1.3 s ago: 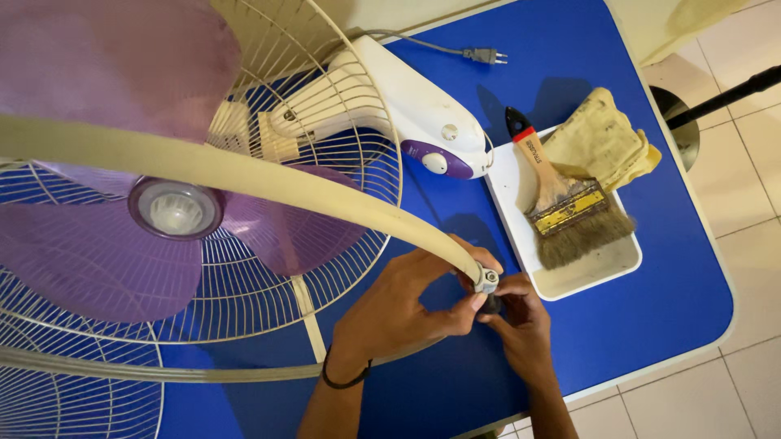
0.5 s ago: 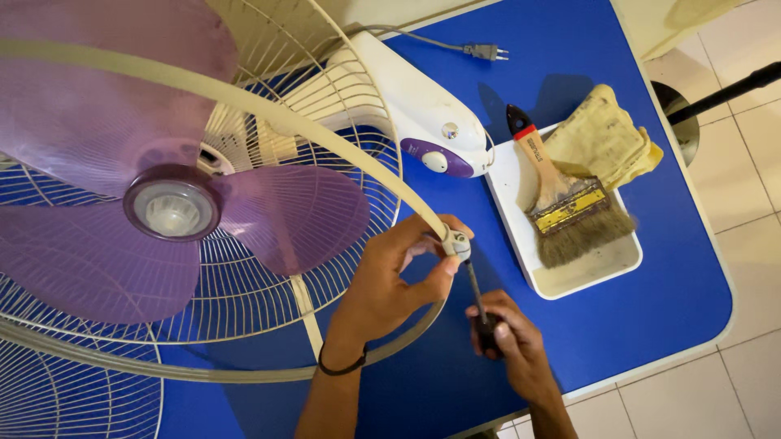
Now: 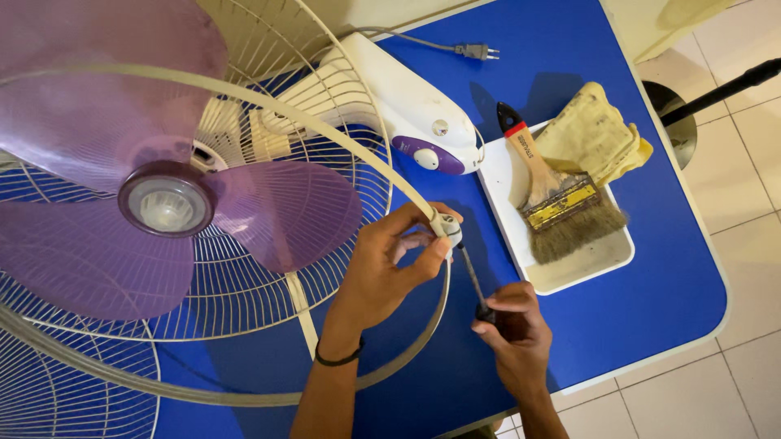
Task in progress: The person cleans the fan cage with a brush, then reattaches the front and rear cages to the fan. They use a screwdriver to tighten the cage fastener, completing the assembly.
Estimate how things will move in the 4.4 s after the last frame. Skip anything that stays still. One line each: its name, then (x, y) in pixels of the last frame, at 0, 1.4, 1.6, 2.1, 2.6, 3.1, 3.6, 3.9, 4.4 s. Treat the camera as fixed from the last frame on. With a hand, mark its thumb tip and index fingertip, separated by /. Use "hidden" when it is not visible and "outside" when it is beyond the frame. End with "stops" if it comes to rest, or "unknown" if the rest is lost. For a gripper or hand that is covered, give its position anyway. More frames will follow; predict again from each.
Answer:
cream fan cage rim ring with clamp: (447, 228) (442, 221) (446, 222) (447, 223) (451, 230) (444, 220) (434, 213) (421, 207) (418, 204)
left hand: (447, 246)/(453, 222) (442, 234)/(450, 217) (446, 237)/(455, 226) (447, 240)/(456, 229) (451, 244)/(457, 233) (447, 235)/(457, 221) (433, 228)/(445, 214) (413, 212)/(431, 201) (411, 210)/(428, 199)
right hand: (475, 324)/(488, 303) (488, 321)/(477, 299) (481, 319)/(468, 305) (484, 325)/(476, 299) (467, 323)/(477, 296) (512, 333)/(485, 293) (512, 311)/(483, 298) (514, 322)/(477, 313) (523, 311)/(505, 290)

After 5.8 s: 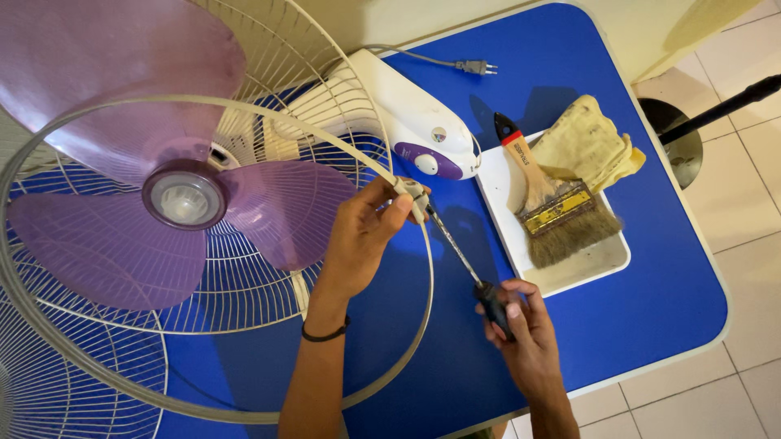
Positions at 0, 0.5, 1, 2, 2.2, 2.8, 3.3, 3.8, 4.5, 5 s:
cream fan cage rim ring with clamp: (414, 195) (419, 201) (413, 207) (432, 243) (434, 245) (441, 250) stops
screwdriver with black and red handle: (473, 276) (480, 276) (475, 267) (445, 241) (444, 242) (434, 233) stops
left hand: (405, 199)/(422, 190) (415, 207)/(425, 201) (411, 215)/(420, 198) (430, 259)/(438, 220) (432, 261)/(439, 225) (439, 276)/(449, 221) (441, 279)/(454, 228) (442, 280)/(454, 228) (438, 280)/(451, 224) (437, 278)/(450, 223)
right hand: (508, 303)/(501, 286) (496, 316)/(512, 298) (498, 307)/(503, 296) (457, 279)/(471, 254) (453, 279)/(467, 249) (469, 259)/(469, 241) (455, 263)/(460, 247) (451, 266)/(458, 245) (450, 267)/(461, 237) (450, 263)/(451, 242)

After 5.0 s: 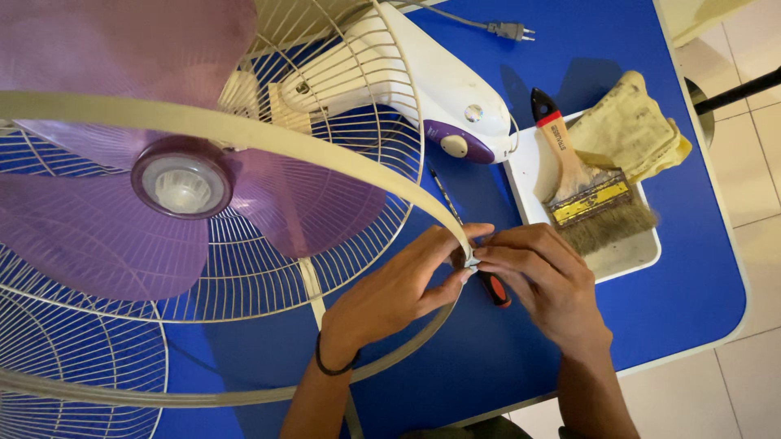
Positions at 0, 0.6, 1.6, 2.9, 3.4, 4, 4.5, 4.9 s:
cream fan cage rim ring with clamp: (470, 259) (463, 251) (464, 255) (460, 255) (460, 258) (461, 258) (454, 251) (446, 245)
screwdriver with black and red handle: (469, 238) (469, 238) (498, 319) (495, 324) (493, 327) (494, 326) stops
left hand: (467, 287)/(485, 226) (458, 272)/(473, 222) (461, 263)/(466, 238) (464, 274)/(464, 241) (458, 276)/(458, 241) (460, 272)/(462, 243) (451, 265)/(454, 236) (448, 259)/(447, 231)
right hand: (480, 269)/(486, 249) (488, 278)/(492, 245) (502, 337)/(499, 318) (490, 343)/(496, 322) (492, 345)/(490, 325) (503, 335)/(483, 319) (502, 337)/(496, 325) (492, 347)/(504, 329)

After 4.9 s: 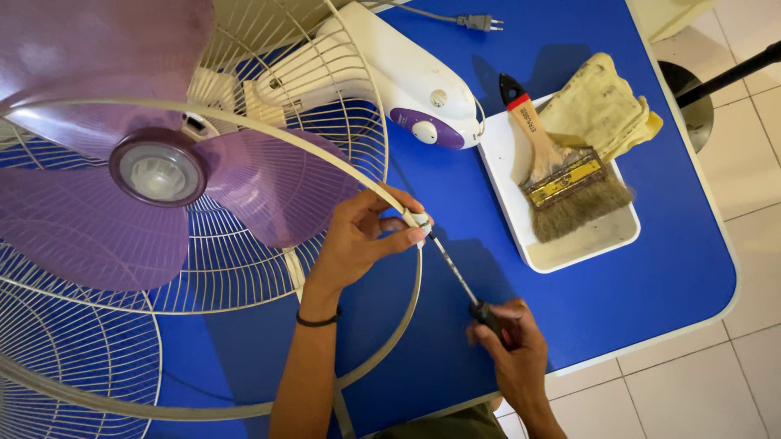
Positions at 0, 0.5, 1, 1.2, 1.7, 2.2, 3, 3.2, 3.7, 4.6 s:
cream fan cage rim ring with clamp: (417, 222) (412, 222) (409, 225) (408, 230) (404, 227) (401, 221) (397, 219) (399, 223) (408, 213) (401, 212)
left hand: (419, 236)/(417, 209) (414, 235)/(410, 208) (410, 236)/(406, 209) (411, 243)/(405, 216) (407, 241)/(401, 214) (405, 235)/(398, 211) (402, 231)/(395, 207) (402, 236)/(395, 210) (411, 228)/(402, 196) (405, 223)/(396, 201)
right hand: (479, 329)/(490, 309) (474, 330)/(489, 310) (474, 325)/(489, 307) (485, 313)/(479, 303) (467, 330)/(487, 310) (470, 327)/(492, 302) (469, 322)/(487, 303) (481, 309)/(476, 297) (489, 304)/(468, 301) (499, 308)/(495, 300)

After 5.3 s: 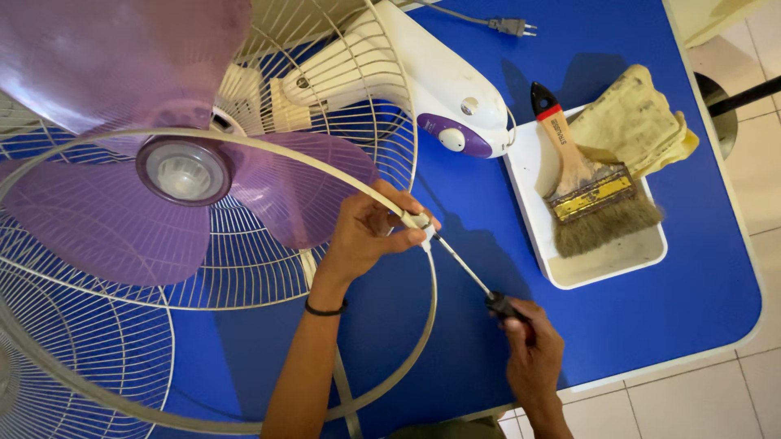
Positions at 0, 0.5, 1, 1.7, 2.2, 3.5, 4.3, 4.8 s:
cream fan cage rim ring with clamp: (420, 226) (418, 218) (423, 220) (430, 226) (431, 225) (386, 255) (385, 261) (400, 270)
screwdriver with black and red handle: (484, 289) (485, 288) (487, 288) (504, 285) (469, 262) (444, 247) stops
left hand: (423, 235)/(414, 212) (419, 231)/(413, 206) (421, 230)/(417, 207) (431, 241)/(425, 207) (427, 240)/(426, 212) (362, 263)/(363, 235) (363, 276)/(360, 245) (377, 297)/(375, 267)
right hand: (503, 316)/(508, 301) (501, 316)/(511, 303) (499, 316)/(508, 304) (522, 303)/(514, 297) (470, 282)/(487, 271) (386, 274)/(402, 238) (390, 276)/(403, 238) (400, 286)/(421, 252)

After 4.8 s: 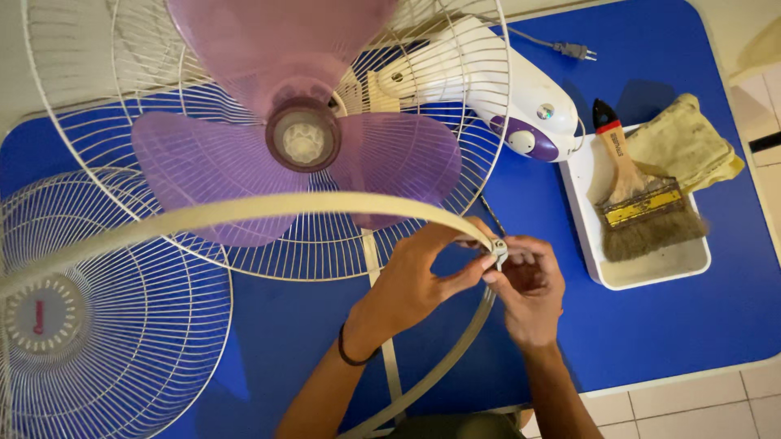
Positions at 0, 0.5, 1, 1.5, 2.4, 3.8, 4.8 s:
cream fan cage rim ring with clamp: (498, 251) (501, 260) (500, 260) (494, 249) (496, 242) (496, 223) (488, 217)
screwdriver with black and red handle: (509, 244) (509, 244) (509, 244) (509, 244) (517, 249) (543, 291) (529, 289)
left hand: (489, 268)/(489, 240) (497, 280)/(495, 255) (490, 278)/(494, 245) (484, 263)/(489, 228) (495, 259)/(500, 229) (499, 239)/(497, 211) (491, 233)/(486, 206)
right hand: (484, 273)/(508, 242) (484, 282)/(511, 252) (484, 286)/(508, 253) (476, 276)/(502, 237) (526, 269)/(543, 245) (555, 316)/(558, 289) (556, 319)/(558, 311)

